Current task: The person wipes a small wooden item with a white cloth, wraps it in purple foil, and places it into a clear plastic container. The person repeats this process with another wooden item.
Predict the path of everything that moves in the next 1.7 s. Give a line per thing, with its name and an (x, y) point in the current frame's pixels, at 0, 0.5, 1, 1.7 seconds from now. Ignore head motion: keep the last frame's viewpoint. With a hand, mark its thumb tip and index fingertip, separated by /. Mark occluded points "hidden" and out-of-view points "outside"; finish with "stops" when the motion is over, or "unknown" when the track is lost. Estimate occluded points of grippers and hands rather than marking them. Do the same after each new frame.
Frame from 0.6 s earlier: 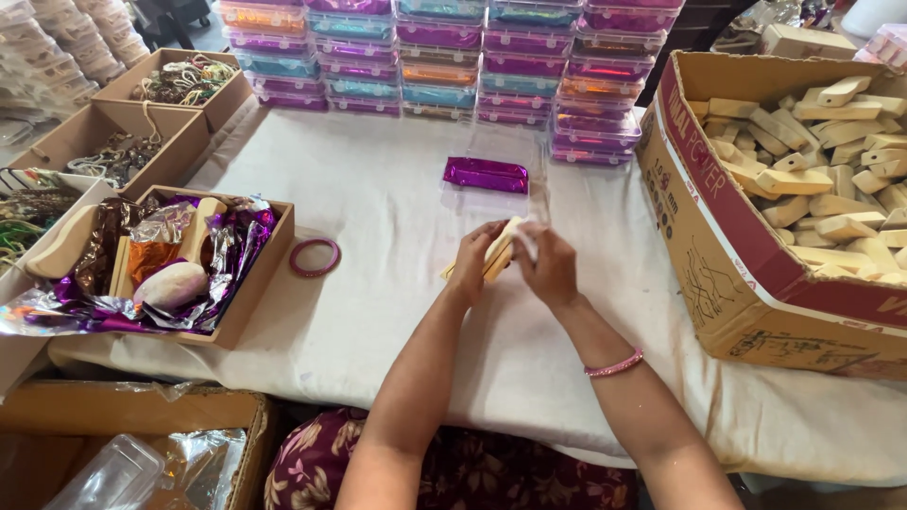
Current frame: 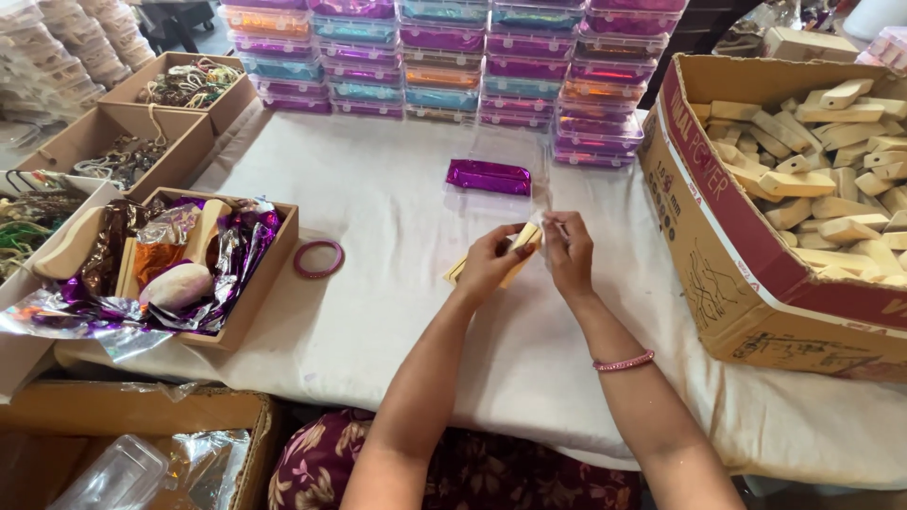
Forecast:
small wooden block: (519, 246) (495, 224) (501, 228) (492, 232)
white wiping cloth: (553, 227) (512, 227) (507, 239) (491, 261)
left hand: (530, 245)/(528, 228) (492, 219)/(497, 205) (471, 216)/(505, 210) (477, 223)/(493, 212)
right hand: (549, 222)/(548, 217) (496, 260)/(502, 244) (496, 260)/(500, 248) (482, 277)/(487, 269)

